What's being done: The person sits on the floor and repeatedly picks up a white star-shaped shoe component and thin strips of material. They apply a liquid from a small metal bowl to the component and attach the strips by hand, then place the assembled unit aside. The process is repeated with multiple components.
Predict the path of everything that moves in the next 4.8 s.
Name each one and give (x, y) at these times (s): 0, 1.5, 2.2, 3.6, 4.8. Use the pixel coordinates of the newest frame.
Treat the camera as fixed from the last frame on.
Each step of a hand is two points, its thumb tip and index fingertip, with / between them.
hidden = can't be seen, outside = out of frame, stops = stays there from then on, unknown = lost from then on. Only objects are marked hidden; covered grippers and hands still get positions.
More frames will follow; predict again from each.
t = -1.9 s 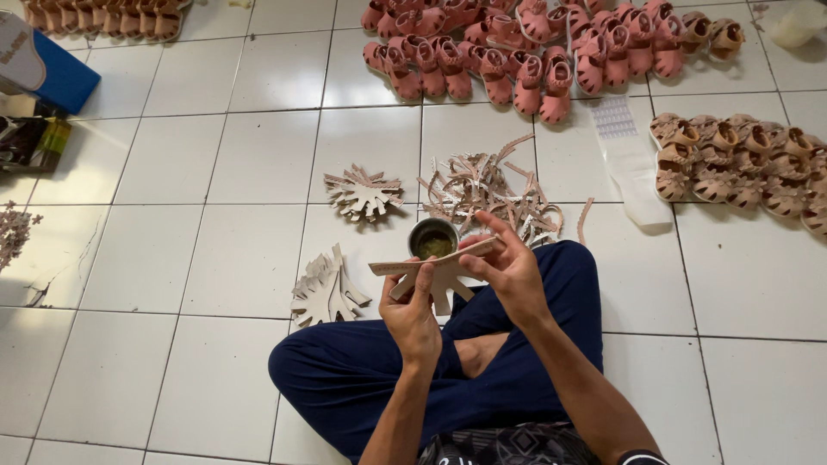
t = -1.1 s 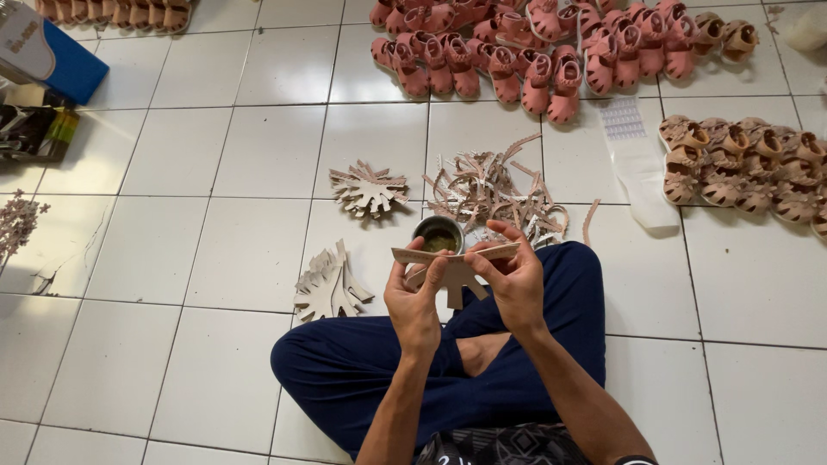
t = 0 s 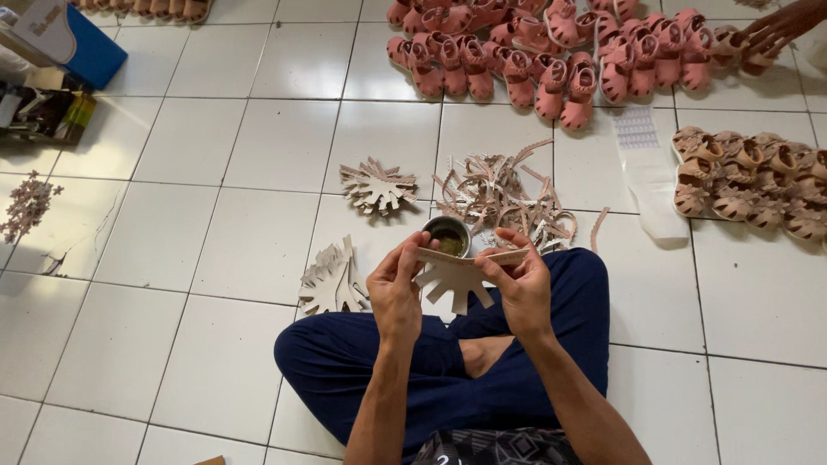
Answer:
white star-shaped shoe component: (459, 276) (448, 277) (459, 279) (374, 194) (374, 194)
white star-shaped shoe component: hidden hidden hidden (342, 278) (449, 249)
thin pinkish-brown strip: (465, 261) (444, 264) (461, 263) (374, 188) (374, 188)
left hand: (410, 248)/(418, 234) (438, 269)/(420, 246) (423, 261)/(405, 241) (335, 252)/(329, 252) (451, 249)/(416, 233)
right hand: (482, 261)/(498, 233) (493, 251)/(508, 225) (475, 262)/(493, 231) (483, 240)/(491, 223) (454, 229)/(475, 198)

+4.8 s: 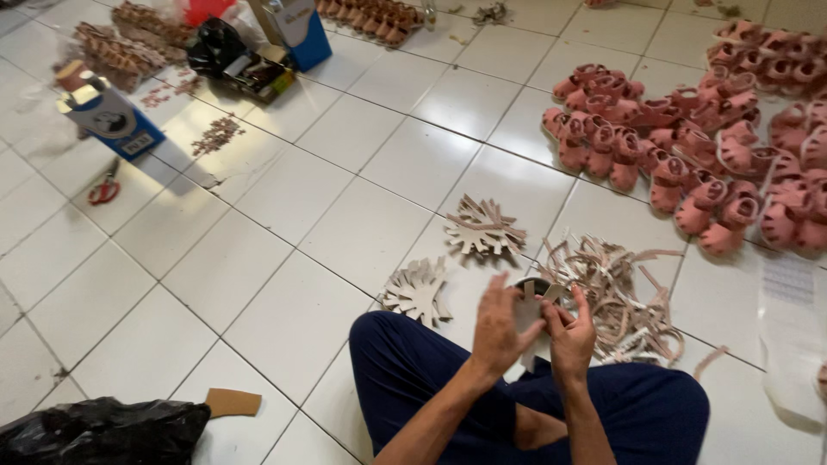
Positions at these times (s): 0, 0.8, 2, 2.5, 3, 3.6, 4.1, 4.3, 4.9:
white star-shaped shoe component: (531, 315) (460, 351) (502, 376) (503, 395) (501, 396) (500, 392) (517, 345) (514, 342) (513, 354)
left hand: (534, 316)/(508, 286) (451, 340)/(450, 334) (502, 354)/(517, 318) (506, 374)/(523, 325) (507, 375)/(523, 324) (504, 372)/(519, 324) (500, 345)/(503, 305) (501, 351)/(506, 320) (501, 360)/(508, 325)
right hand: (544, 298)/(576, 279) (502, 316)/(523, 296) (608, 383)/(555, 323) (595, 400)/(544, 330) (575, 423)/(536, 354) (564, 405)/(536, 349) (528, 388)/(546, 348) (533, 387)/(550, 342) (547, 381)/(545, 343)

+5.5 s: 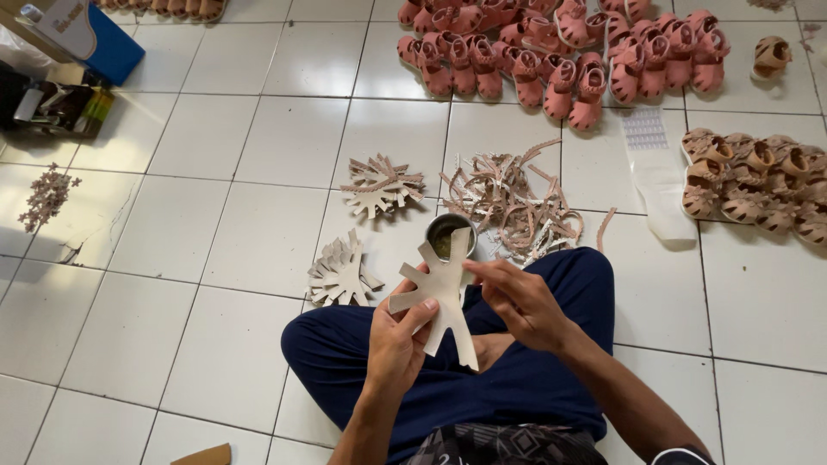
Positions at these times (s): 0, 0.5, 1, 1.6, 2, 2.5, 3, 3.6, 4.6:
white star-shaped shoe component: (442, 287) (435, 272) (434, 271) (430, 265) (428, 257) (426, 253) (426, 250) (414, 236) (413, 260)
left hand: (431, 300)/(428, 266) (429, 287)/(421, 262) (440, 297)/(446, 293) (437, 289)/(445, 287) (433, 283)/(441, 278) (433, 278)/(443, 274) (432, 275)/(440, 270) (423, 265)/(432, 259) (407, 266)/(406, 264)
right hand: (489, 295)/(470, 264) (471, 325)/(463, 292) (472, 306)/(459, 280) (472, 313)/(453, 289) (476, 301)/(460, 282) (468, 298)/(450, 275) (473, 293)/(452, 274) (482, 300)/(454, 288) (529, 202)/(549, 176)

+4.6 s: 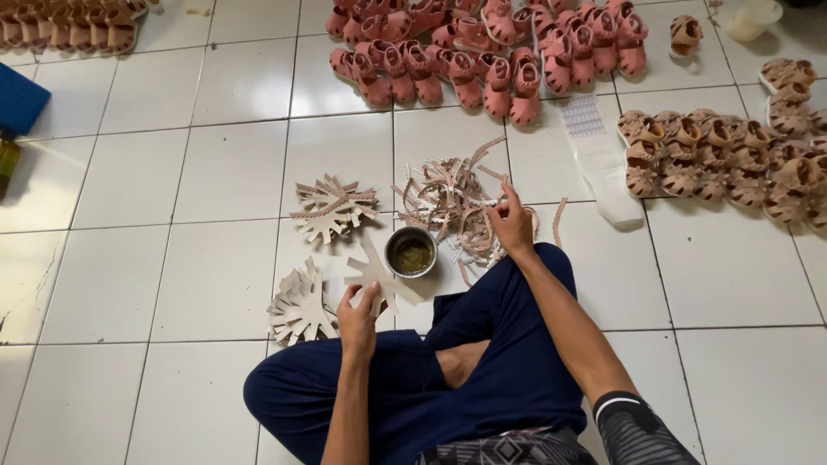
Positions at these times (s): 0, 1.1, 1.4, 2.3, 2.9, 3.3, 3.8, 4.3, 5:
white star-shaped shoe component: (379, 275) (386, 291) (394, 301) (434, 306) (437, 309) (422, 300) (423, 298) (422, 293) (423, 285)
thin pinkish-brown strip: hidden (495, 205) (501, 203) (435, 282) (436, 283) (429, 286) (430, 282) (427, 276) (419, 272)
left hand: (374, 283)/(373, 280) (382, 288)/(377, 281) (379, 285)/(380, 278) (415, 277)/(422, 271) (419, 280)/(423, 270) (403, 270)/(407, 261) (400, 269)/(403, 259) (412, 273)/(412, 261) (412, 281)/(393, 270)
right hand: (484, 201)/(500, 173) (488, 203)/(491, 174) (492, 188)/(510, 158) (433, 280)/(435, 246) (432, 279)/(439, 252) (437, 294)/(440, 261) (436, 290)/(436, 261) (435, 287)/(436, 247) (447, 277)/(470, 226)

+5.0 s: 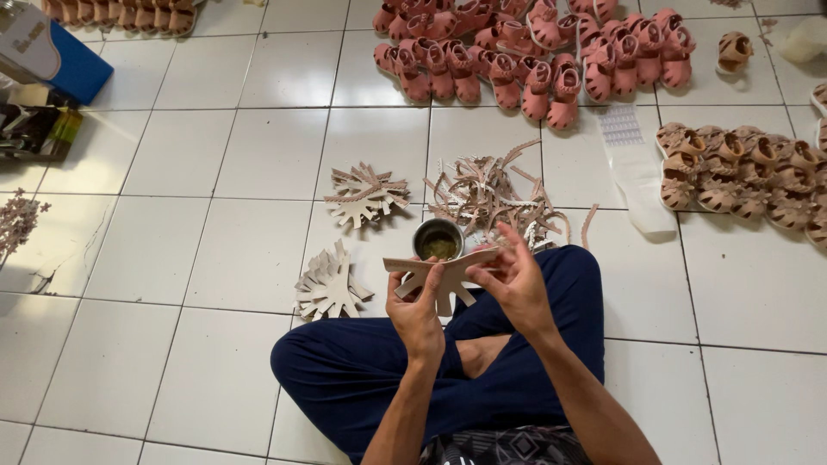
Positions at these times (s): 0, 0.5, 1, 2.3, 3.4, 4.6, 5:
thin pinkish-brown strip: (445, 264) (445, 268) (443, 267) (456, 265) (455, 265) (458, 265) (462, 266)
left hand: (437, 271)/(418, 259) (442, 274)/(424, 264) (438, 274)/(418, 263) (429, 260)/(434, 252) (451, 271)/(439, 256) (434, 262)/(420, 238) (414, 255)/(420, 239)
right hand: (472, 270)/(499, 223) (465, 263)/(482, 230) (477, 256)/(493, 226) (476, 269)/(491, 238) (470, 266)/(487, 235) (474, 267)/(487, 239) (479, 268)/(492, 241)

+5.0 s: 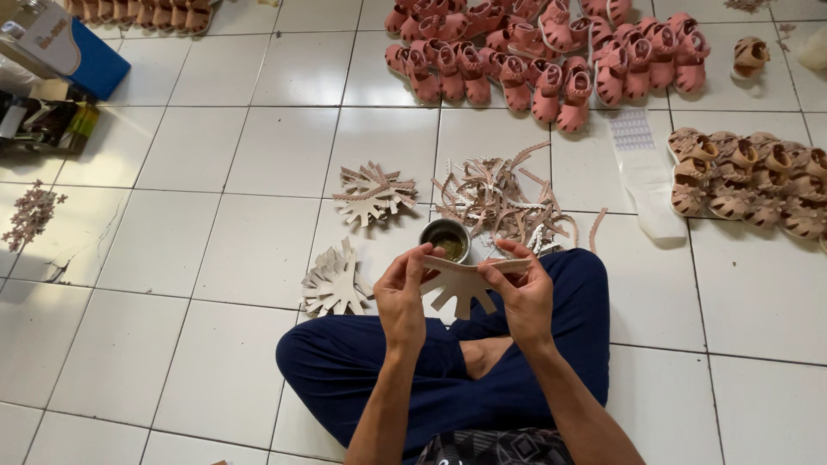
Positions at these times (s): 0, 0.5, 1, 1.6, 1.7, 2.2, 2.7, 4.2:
white star-shaped shoe component: (463, 282) (441, 279) (434, 279) (373, 193) stops
white star-shaped shoe component: hidden hidden hidden (347, 282) (347, 279) (349, 279) (382, 294) (445, 320)
thin pinkish-brown strip: (468, 267) (445, 267) (437, 268) (378, 186) stops
left hand: (420, 255)/(426, 239) (426, 285)/(426, 276) (419, 284)/(416, 272) (333, 241)/(318, 245) (343, 272)/(329, 272) (345, 267)/(337, 271) (370, 280)/(374, 277) (433, 322)/(440, 273)
right hand: (484, 269)/(498, 243) (488, 263)/(498, 242) (483, 267)/(493, 243) (495, 261)/(497, 243) (487, 254)/(494, 237) (428, 268)/(442, 233) (429, 270)/(441, 240) (511, 325)/(467, 267)

